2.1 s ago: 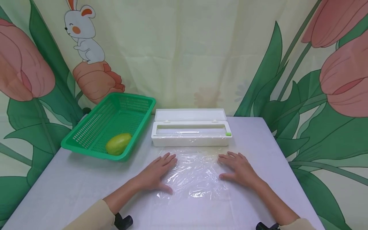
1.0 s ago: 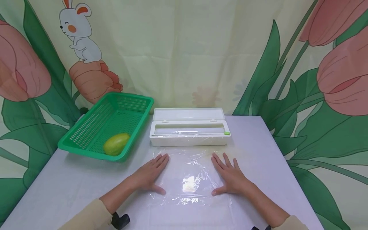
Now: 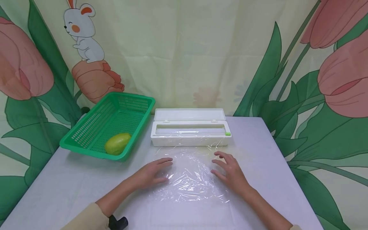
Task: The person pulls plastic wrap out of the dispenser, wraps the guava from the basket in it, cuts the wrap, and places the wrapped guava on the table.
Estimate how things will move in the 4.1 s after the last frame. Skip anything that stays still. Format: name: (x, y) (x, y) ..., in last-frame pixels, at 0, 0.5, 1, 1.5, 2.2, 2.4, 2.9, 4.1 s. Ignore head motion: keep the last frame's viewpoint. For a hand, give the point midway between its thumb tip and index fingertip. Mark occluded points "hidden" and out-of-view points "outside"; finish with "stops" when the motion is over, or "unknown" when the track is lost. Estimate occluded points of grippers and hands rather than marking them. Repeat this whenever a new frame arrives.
right hand: (214, 168) (212, 175) (212, 179) (214, 178) (209, 171) (209, 174) (210, 177) (214, 187)

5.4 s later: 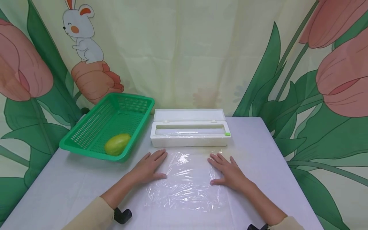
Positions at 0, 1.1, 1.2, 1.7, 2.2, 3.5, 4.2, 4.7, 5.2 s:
left hand: (168, 165) (164, 154) (166, 152) (166, 150) (159, 147) (159, 142) (146, 137) (135, 136) (126, 136)
right hand: (211, 171) (216, 155) (213, 153) (215, 148) (220, 146) (229, 136) (230, 132) stops

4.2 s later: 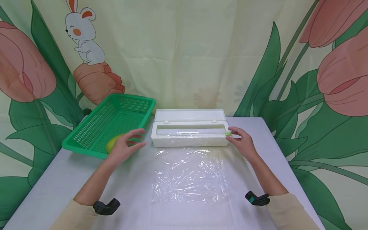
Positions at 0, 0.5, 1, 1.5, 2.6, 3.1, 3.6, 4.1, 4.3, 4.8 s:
green guava: (118, 143) (118, 143) (118, 143) (118, 143) (120, 142) (120, 139) (120, 133) (131, 131) (138, 132) (160, 138)
left hand: (147, 137) (135, 136) (127, 136) (124, 137) (123, 141) (122, 139) (120, 132) (132, 130) (140, 132) (162, 139)

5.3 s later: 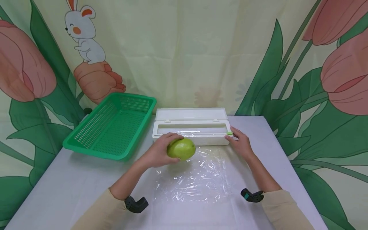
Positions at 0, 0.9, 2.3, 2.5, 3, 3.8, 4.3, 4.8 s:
green guava: (181, 149) (194, 160) (196, 169) (196, 169) (195, 169) (194, 158) (194, 161) (193, 163)
left hand: (183, 149) (198, 159) (202, 167) (202, 168) (202, 169) (201, 159) (202, 162) (199, 164)

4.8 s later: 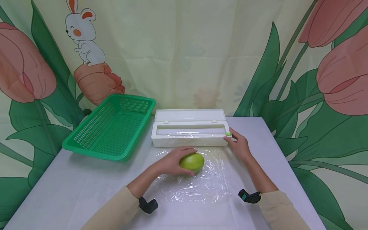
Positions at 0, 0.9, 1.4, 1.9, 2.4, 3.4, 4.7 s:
clear plastic wrap sheet: (190, 178) (190, 178) (190, 178) (190, 178) (190, 178) (191, 167) (190, 161)
left hand: (197, 164) (179, 162) (168, 175) (165, 189) (161, 202) (160, 176) (165, 158)
right hand: (230, 132) (233, 146) (232, 165) (231, 191) (231, 198) (234, 176) (222, 158)

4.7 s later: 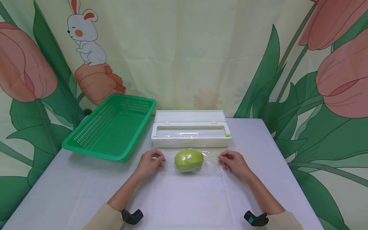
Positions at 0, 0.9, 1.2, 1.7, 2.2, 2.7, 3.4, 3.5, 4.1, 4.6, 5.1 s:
green guava: (189, 161) (189, 161) (189, 161) (191, 162) (190, 161) (190, 161) (190, 157) (189, 157) (189, 153) (190, 149) (191, 147)
clear plastic wrap sheet: (190, 162) (190, 162) (191, 163) (191, 162) (191, 161) (191, 160) (190, 157) (190, 157) (190, 153) (190, 149) (191, 147)
left hand: (165, 159) (172, 164) (179, 164) (185, 166) (185, 161) (185, 159) (187, 157) (187, 158) (185, 152) (184, 146) (188, 147)
right hand: (221, 160) (217, 163) (212, 160) (200, 165) (198, 160) (199, 158) (193, 158) (193, 158) (197, 152) (198, 150) (198, 147)

